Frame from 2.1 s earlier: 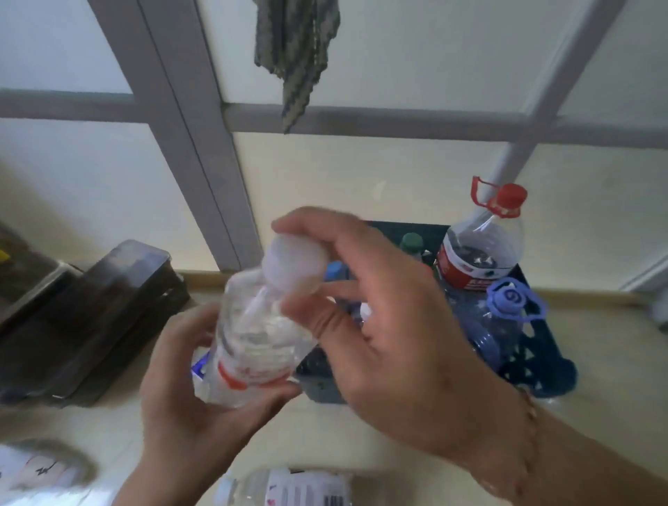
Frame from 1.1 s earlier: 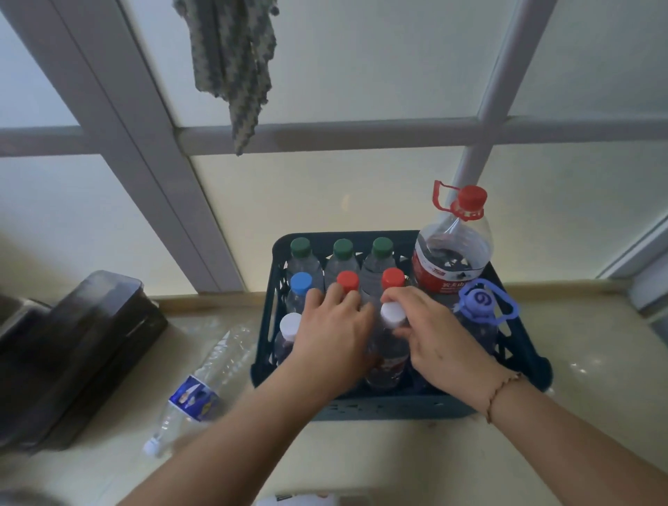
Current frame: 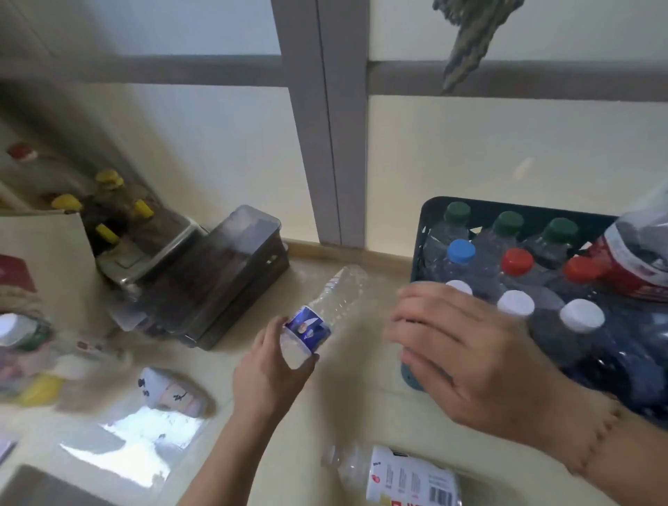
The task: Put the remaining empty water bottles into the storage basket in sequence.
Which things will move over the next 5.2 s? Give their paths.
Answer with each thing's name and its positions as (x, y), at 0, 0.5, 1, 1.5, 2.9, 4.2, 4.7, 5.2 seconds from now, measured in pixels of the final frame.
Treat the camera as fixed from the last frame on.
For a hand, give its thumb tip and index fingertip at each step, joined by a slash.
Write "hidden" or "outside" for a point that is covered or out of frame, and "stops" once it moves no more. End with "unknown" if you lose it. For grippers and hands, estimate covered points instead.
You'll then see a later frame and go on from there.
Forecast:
clear water bottle with red label and white cap: (564, 339) (564, 339) (564, 339) (564, 339) (564, 339) (564, 339) (564, 339) (580, 355)
clear water bottle with blue label and white cap: (316, 318) (407, 286) (558, 292) (550, 298) (512, 341) (482, 357) (496, 349) (488, 354)
right hand: (407, 341)/(392, 325) (347, 339)/(395, 211) (482, 329)/(573, 214) (480, 338)/(570, 228) (547, 322)/(517, 302) (538, 310)/(532, 289) (539, 316)/(550, 285) (585, 366)/(602, 316)

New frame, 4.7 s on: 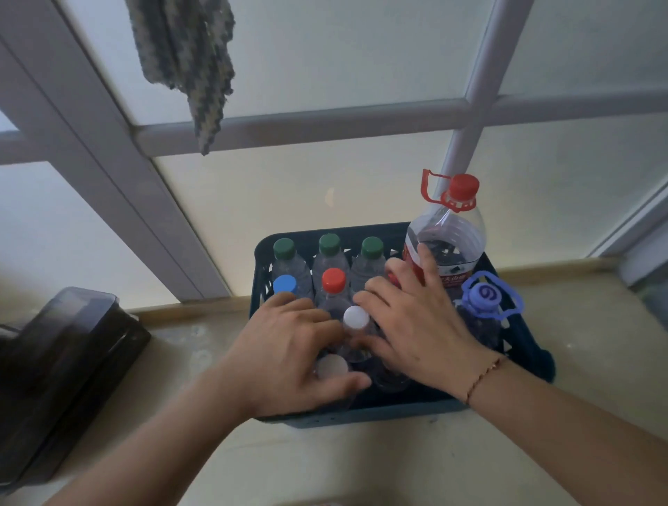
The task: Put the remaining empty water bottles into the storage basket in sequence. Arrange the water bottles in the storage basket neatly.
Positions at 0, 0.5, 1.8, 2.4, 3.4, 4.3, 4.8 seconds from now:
clear water bottle with red label and white cap: (390, 376) (397, 358) (404, 323) stops
clear bottle with white label and printed cap: outside outside outside outside (411, 330) (409, 388) (402, 380)
left hand: (366, 373)/(330, 351) (378, 328)/(352, 311) (203, 454)/(192, 454) outside (443, 384)/(400, 321) (426, 344)/(408, 307) unknown
right hand: (356, 335)/(367, 299) (410, 363)/(412, 314) (305, 460)/(304, 444) outside (419, 351)/(423, 254) (337, 324)/(297, 270) (307, 351)/(292, 320)

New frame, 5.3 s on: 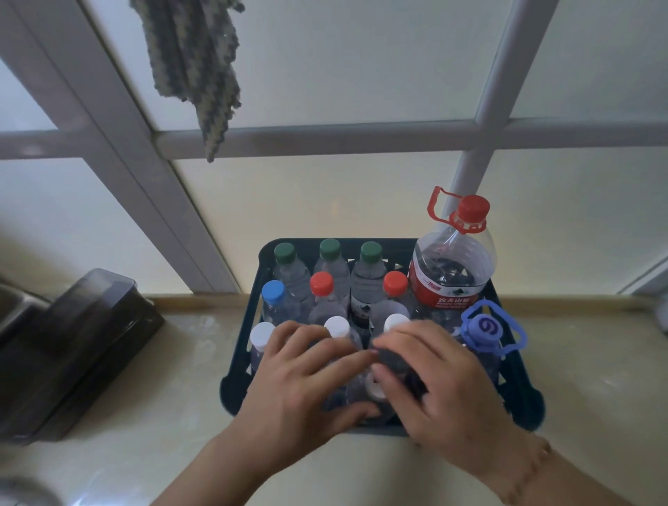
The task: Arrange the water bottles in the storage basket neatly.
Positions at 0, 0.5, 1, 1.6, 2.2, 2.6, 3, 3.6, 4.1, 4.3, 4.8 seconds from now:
clear water bottle with red label and white cap: (394, 332) (394, 332) (394, 332) (394, 332) (384, 355) (390, 357) stops
left hand: (382, 401)/(372, 357) (371, 393)/(367, 383) (324, 396)/(306, 364) (338, 374)/(328, 343) (351, 349)/(343, 327) (350, 346)/(345, 311) (346, 294)/(329, 275) (336, 293)/(324, 287) (319, 291)/(322, 266) (291, 308)/(280, 285) (289, 306)/(297, 281)
right hand: (375, 361)/(373, 342) (366, 389)/(368, 373) (342, 413)/(359, 374) (351, 400)/(362, 361) (371, 334)/(380, 319) (372, 346)/(380, 316) (377, 294)/(391, 289) (394, 294)/(386, 295) (333, 287)/(340, 269) (303, 306)/(320, 286) (314, 309)/(325, 291)

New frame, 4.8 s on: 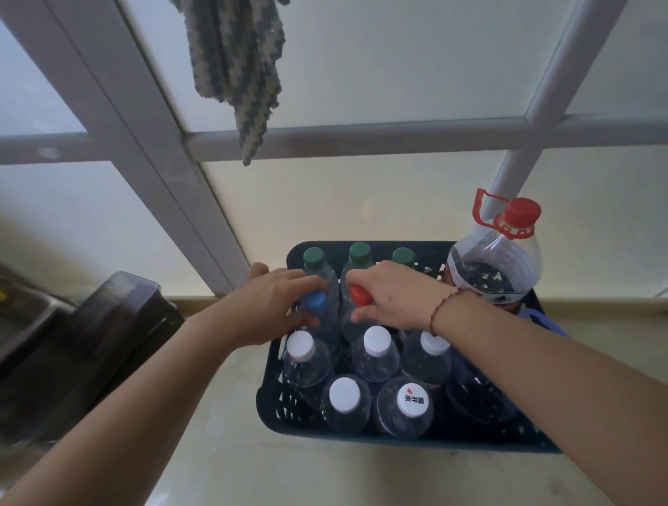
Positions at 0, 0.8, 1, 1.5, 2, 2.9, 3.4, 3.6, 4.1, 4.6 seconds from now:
left hand: (321, 313)/(328, 286) (318, 370)/(329, 332) (310, 378)/(318, 330) (277, 313)/(296, 335) (291, 304)/(308, 318) (263, 274)/(258, 285) (400, 361)/(388, 333) (396, 356)/(389, 332) (307, 284)/(290, 261) (287, 300)/(297, 313)
right hand: (348, 316)/(357, 297) (359, 367)/(365, 335) (361, 367)/(361, 324) (573, 325)/(546, 341) (593, 289)/(582, 304) (407, 296)/(433, 282) (413, 348)/(427, 323) (414, 352)/(424, 326) (590, 262)/(576, 279) (531, 301)/(520, 297)

